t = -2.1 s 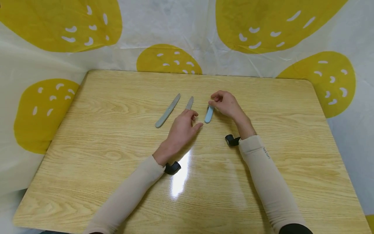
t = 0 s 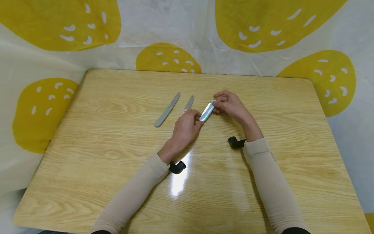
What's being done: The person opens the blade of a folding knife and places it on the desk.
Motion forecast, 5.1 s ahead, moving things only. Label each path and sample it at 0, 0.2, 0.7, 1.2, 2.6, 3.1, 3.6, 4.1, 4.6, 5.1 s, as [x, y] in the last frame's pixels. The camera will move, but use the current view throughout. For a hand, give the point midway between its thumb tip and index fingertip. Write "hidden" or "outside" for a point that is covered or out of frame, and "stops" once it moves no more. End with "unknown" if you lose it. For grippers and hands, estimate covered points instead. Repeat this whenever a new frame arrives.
left hand: [206, 120] [206, 117] [204, 113] [203, 109] stops
right hand: [217, 100] [218, 98] [217, 96] [211, 103] [209, 106] [205, 107] [206, 105] [208, 103] [210, 102] [215, 97]

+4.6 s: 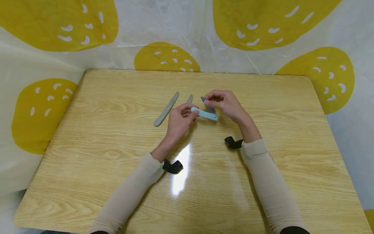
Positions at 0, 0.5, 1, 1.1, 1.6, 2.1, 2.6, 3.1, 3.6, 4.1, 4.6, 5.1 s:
light blue folding knife: [207, 115] [206, 114] [205, 113] [205, 111] [207, 111] [208, 113] [208, 112] [205, 111] [204, 108] [202, 107] [200, 102] [201, 102]
left hand: [202, 110] [200, 109] [198, 107] [198, 107] [202, 111] [204, 112] [203, 113] [199, 112] [198, 110] [196, 109] [194, 105] [195, 106]
right hand: [208, 101] [214, 96] [217, 93] [217, 93] [217, 92] [217, 92] [218, 91] [220, 91] [222, 91] [224, 92] stops

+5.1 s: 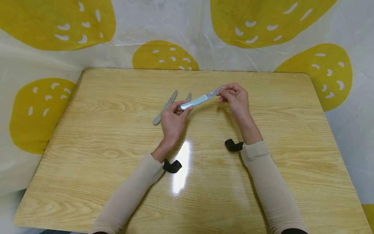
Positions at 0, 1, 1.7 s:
light blue folding knife: [199, 101] [205, 113] [206, 115]
left hand: [193, 105] [202, 122] [205, 126]
right hand: [225, 89] [221, 89] [219, 93]

